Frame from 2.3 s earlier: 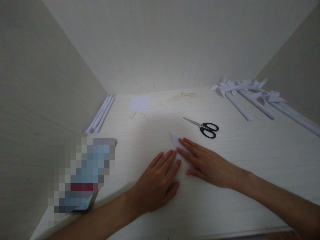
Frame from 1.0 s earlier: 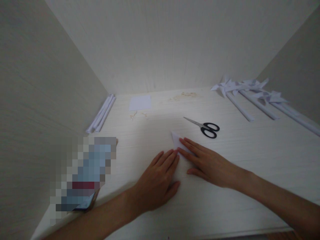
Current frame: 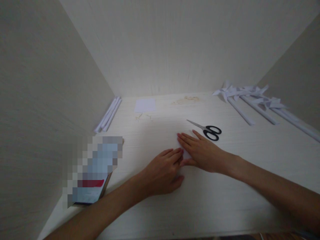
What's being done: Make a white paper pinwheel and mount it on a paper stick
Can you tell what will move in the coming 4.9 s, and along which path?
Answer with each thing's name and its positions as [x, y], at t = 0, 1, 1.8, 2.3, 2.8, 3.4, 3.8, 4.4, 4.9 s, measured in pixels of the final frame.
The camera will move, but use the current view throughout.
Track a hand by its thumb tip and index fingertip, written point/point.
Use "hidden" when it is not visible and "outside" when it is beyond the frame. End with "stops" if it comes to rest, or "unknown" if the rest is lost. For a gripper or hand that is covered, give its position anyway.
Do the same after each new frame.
folded white paper triangle: [183, 148] [185, 148] [190, 151] [186, 147] [183, 145] [179, 139] [176, 137] [177, 137] [177, 134]
left hand: [183, 178]/[186, 162] [182, 176]/[184, 160] [179, 169]/[182, 158] [179, 165]/[178, 145] [179, 164]/[177, 144] [180, 166]/[183, 147] [181, 163]/[180, 145] [162, 146]/[165, 138] [163, 146]/[162, 136]
right hand: [180, 165]/[177, 141] [195, 177]/[185, 145] [225, 205]/[211, 170] [198, 212]/[182, 185] [198, 175]/[187, 153] [190, 164]/[184, 147] [186, 171]/[182, 156] [186, 172]/[183, 155] [192, 160]/[186, 145]

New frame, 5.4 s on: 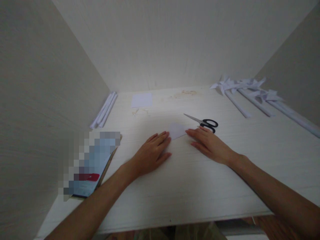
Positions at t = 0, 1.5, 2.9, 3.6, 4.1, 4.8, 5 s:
folded white paper triangle: [177, 131] [179, 133] [170, 129] [176, 131] [176, 132] [177, 133] [177, 134]
left hand: [170, 154]/[172, 140] [171, 155]/[174, 147] [158, 138]/[160, 132] [168, 149]/[171, 138] [169, 149]/[172, 139] [168, 149]/[171, 141] [168, 149]/[172, 142]
right hand: [192, 143]/[185, 133] [195, 135]/[196, 125] [184, 155]/[177, 141] [188, 143]/[185, 134] [182, 151]/[176, 139] [193, 139]/[191, 133] [190, 141]/[187, 128]

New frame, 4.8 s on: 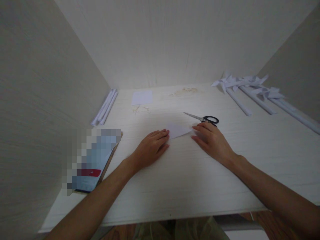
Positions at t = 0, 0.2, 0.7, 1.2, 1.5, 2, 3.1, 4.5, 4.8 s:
folded white paper triangle: [178, 130] [178, 132] [179, 134] [177, 137] [177, 140] [178, 142] [180, 142] stops
left hand: [168, 146]/[172, 138] [168, 145]/[172, 139] [169, 146]/[172, 139] [164, 134]/[165, 140] [162, 131]/[165, 133] [166, 136]/[167, 131] [169, 143]/[168, 134] [168, 142]/[167, 134] [168, 139]/[167, 135]
right hand: [193, 136]/[191, 130] [191, 138]/[187, 125] [194, 135]/[191, 133] [194, 132]/[195, 134] [192, 132]/[193, 132] [191, 133]/[198, 139] [192, 131]/[199, 138] [190, 142]/[187, 139] [189, 147]/[186, 139]

